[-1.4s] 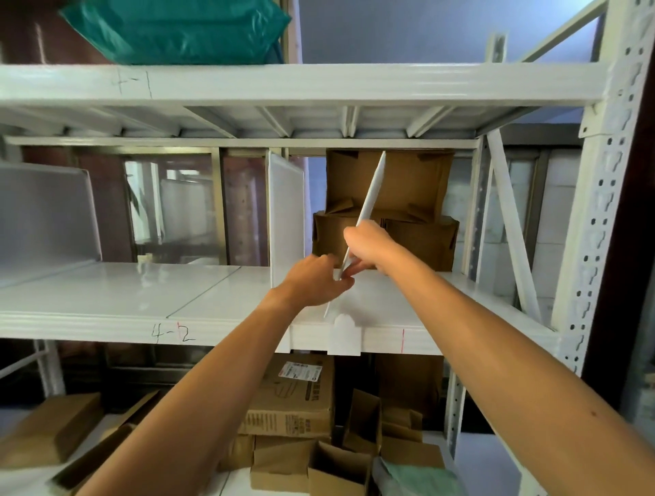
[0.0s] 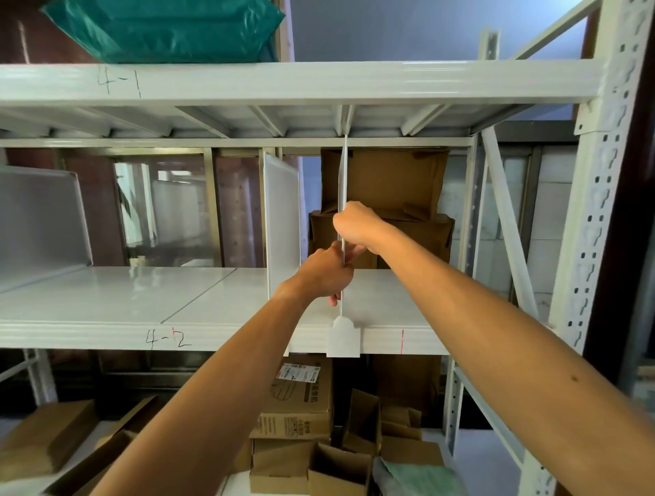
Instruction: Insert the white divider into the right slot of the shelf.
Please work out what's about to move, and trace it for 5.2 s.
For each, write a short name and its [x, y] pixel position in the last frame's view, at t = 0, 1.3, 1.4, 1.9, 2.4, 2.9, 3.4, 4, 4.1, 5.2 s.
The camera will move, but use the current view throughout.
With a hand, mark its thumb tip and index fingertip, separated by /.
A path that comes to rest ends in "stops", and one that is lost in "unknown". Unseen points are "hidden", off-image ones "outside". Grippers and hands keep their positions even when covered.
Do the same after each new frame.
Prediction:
left hand: [346, 265]/[348, 260] [348, 266]/[348, 253] [348, 266]/[348, 253] [347, 265]/[347, 252] [346, 266]/[348, 258] [353, 269]/[358, 276] [342, 280]/[342, 282] [343, 282]/[340, 288] [344, 277]/[343, 285] [354, 260]/[353, 263]
right hand: [339, 220]/[336, 228] [339, 223]/[337, 227] [340, 223]/[337, 226] [339, 226]/[337, 238] [340, 233]/[336, 252] [350, 235]/[348, 246] [344, 237]/[343, 249] [345, 241]/[342, 255] [339, 238]/[338, 250] [346, 227]/[341, 237]

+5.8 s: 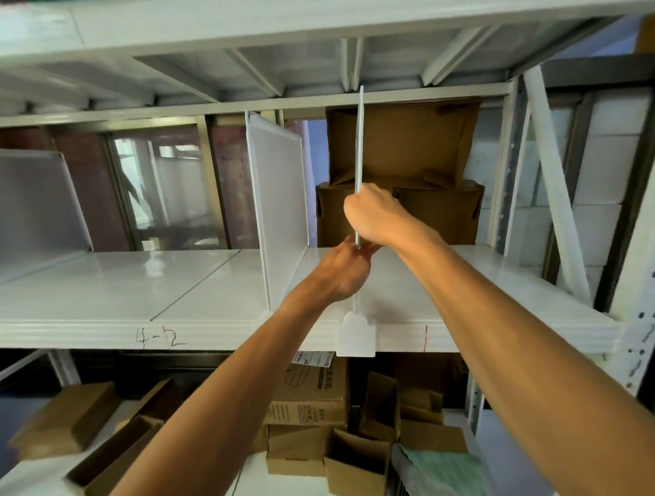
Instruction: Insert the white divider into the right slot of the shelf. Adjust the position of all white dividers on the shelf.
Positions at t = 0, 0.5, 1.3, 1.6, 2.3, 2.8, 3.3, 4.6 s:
white divider panel: [358, 194] [356, 196] [352, 201] [350, 196] [347, 197] [347, 207] [347, 207] hidden
left hand: [361, 247]/[377, 237] [361, 252]/[372, 246] [361, 263]/[368, 259] [364, 262]/[365, 248] [342, 317]/[343, 295] [204, 358]/[221, 354] outside outside
right hand: [362, 214]/[358, 228] [359, 212]/[355, 228] [348, 221]/[348, 210] [345, 225]/[345, 211] [350, 280]/[354, 296] [352, 318]/[359, 300] [319, 343]/[348, 306] outside

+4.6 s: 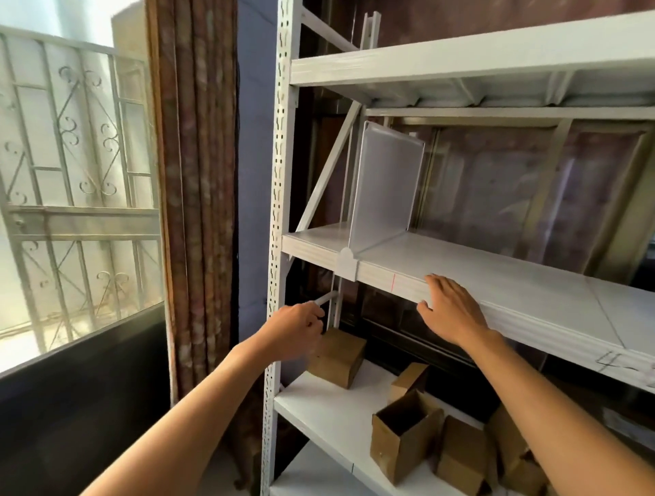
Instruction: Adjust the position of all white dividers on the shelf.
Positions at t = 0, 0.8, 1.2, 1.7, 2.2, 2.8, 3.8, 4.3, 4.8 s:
white divider panel: [387, 186] [387, 186] [387, 186] [387, 186] [387, 186] [391, 186] [424, 191] [430, 194] [428, 197]
left hand: [319, 320]/[324, 314] [353, 284]/[339, 246] [342, 277]/[340, 250] [348, 281]/[343, 249] [349, 280]/[344, 248] [352, 278]/[345, 244] [391, 295]/[383, 253] [400, 298]/[390, 261] [401, 300]/[388, 261]
right hand: [422, 300]/[429, 275] [423, 301]/[427, 283] [423, 290]/[426, 280] [417, 270]/[424, 263] [346, 186]/[384, 158] [354, 194]/[373, 154] [394, 203]/[415, 160] [405, 208]/[425, 170] [402, 294]/[407, 267]

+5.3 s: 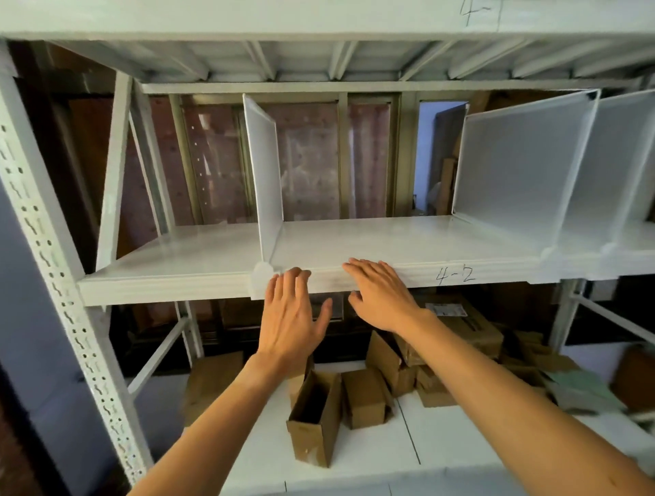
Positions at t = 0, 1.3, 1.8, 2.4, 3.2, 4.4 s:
white divider panel: [520, 172] [520, 172] [520, 172] [520, 172] [510, 170] [471, 172]
left hand: [331, 297]/[308, 273] [527, 284]/[513, 256] [529, 249]/[509, 254] [578, 194]/[559, 152] [572, 183]/[555, 138] [520, 182]/[507, 138]
right hand: [351, 290]/[345, 258] [573, 279]/[576, 248] [543, 271]/[554, 250] [551, 263]/[547, 251] [541, 258]/[539, 254] [509, 288]/[501, 256]

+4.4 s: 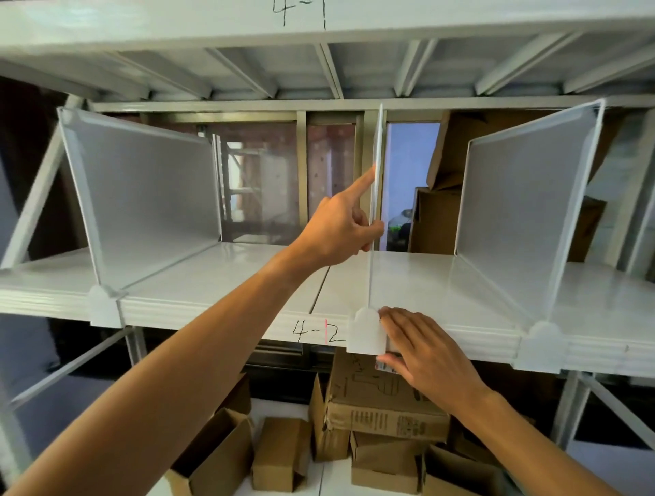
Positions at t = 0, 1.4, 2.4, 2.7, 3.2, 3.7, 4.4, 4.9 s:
white divider panel: [376, 205] [333, 204] [335, 215] [338, 216] [339, 206] stops
left hand: [384, 222]/[373, 164] [332, 219]/[322, 166] [308, 359]/[312, 313] [317, 358]/[313, 309] [308, 366]/[315, 313] [370, 394]/[371, 362] [447, 370]/[430, 310] [466, 349]/[432, 315]
right hand: [383, 360]/[386, 314] [336, 354]/[342, 312] [333, 362]/[341, 317] [338, 358]/[342, 318] [355, 360]/[346, 326] [471, 380]/[462, 350] [522, 350]/[554, 327] [520, 363]/[558, 331]

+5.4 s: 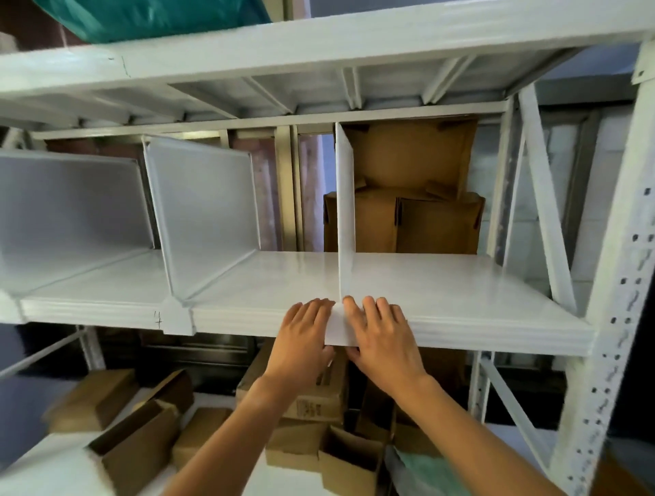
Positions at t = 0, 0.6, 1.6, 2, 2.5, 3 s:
white divider panel: [345, 210] [345, 210] [351, 207] [361, 207] [389, 204] [402, 203]
left hand: [338, 347]/[334, 302] [348, 345]/[330, 306] [353, 344]/[335, 302] [366, 346]/[348, 303] [397, 348]/[376, 305] [411, 347]/[389, 303]
right hand: [347, 348]/[351, 303] [332, 230]/[363, 196] [338, 197]/[348, 164] [353, 197]/[363, 161] [385, 195]/[397, 154] [403, 195]/[411, 156]

